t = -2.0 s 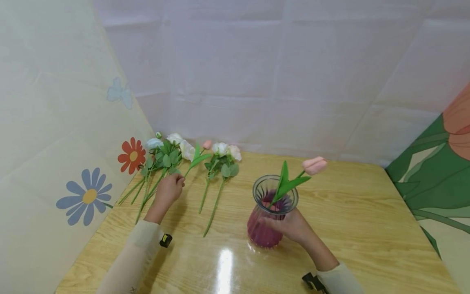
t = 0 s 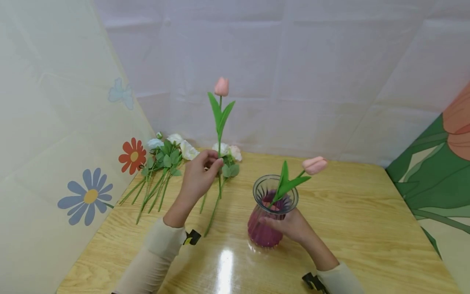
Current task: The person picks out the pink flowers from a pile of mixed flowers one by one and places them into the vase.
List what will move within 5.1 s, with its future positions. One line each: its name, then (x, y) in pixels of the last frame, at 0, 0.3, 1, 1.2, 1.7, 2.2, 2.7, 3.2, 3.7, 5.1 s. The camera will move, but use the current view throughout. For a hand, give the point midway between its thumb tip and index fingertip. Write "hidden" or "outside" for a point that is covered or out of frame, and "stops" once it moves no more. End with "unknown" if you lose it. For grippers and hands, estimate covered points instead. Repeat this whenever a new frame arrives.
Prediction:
pink tulip: (220, 129) (222, 124) (237, 113) (243, 114) (255, 120) (261, 133) (272, 143) (279, 154) (272, 164) (271, 190)
left hand: (232, 159) (237, 156) (254, 150) (260, 152) (270, 157) (273, 168) (279, 177) (280, 187) (278, 189) (242, 188)

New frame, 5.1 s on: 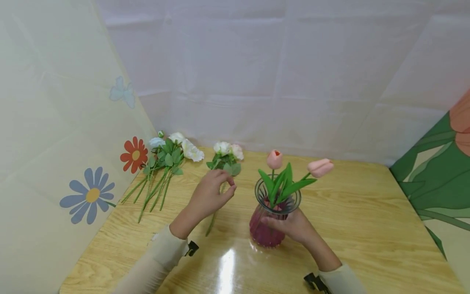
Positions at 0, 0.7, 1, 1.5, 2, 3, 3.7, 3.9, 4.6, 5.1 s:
left hand: (244, 188) (209, 182) (194, 181) (181, 180) (178, 184) (177, 188) (182, 190) (181, 190) (173, 184) (174, 185)

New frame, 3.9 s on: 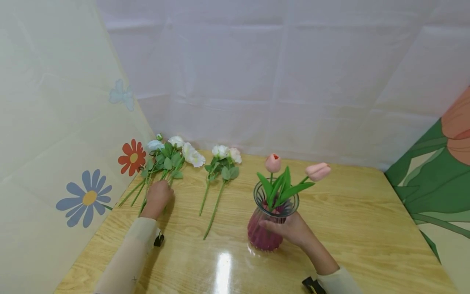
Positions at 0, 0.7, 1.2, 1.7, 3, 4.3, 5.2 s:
white rose with leaves: (167, 160) (167, 160) (168, 161) (169, 158) (208, 159) (234, 180) (236, 183)
left hand: (179, 193) (171, 187) (172, 187) (173, 184) (213, 184) (238, 203) (239, 205)

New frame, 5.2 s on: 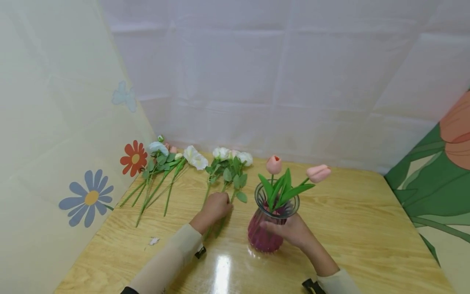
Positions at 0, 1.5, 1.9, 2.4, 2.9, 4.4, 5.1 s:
white flower with thin stem: (188, 164) (188, 164) (188, 164) (187, 164) (185, 162) (222, 161) (224, 168)
left hand: (239, 206) (187, 187) (180, 187) (174, 189) (176, 188) (226, 185) (229, 189)

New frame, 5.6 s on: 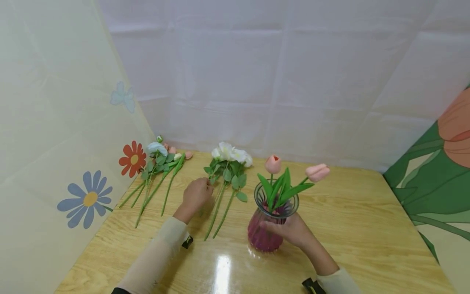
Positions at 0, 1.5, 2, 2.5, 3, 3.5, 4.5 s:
pink tulip: (174, 174) (174, 174) (175, 172) (175, 170) (175, 168) (181, 162) (201, 146)
left hand: (220, 187) (182, 185) (180, 185) (181, 183) (181, 182) (187, 175) (210, 158)

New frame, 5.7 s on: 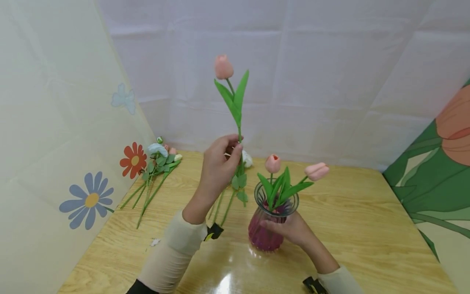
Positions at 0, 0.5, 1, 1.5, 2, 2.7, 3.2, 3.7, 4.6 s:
pink tulip: (239, 121) (257, 116) (271, 133) (278, 150) (277, 163) (280, 191) stops
left hand: (252, 142) (271, 138) (280, 154) (284, 167) (281, 177) (278, 190) (266, 186) (249, 183) (210, 176)

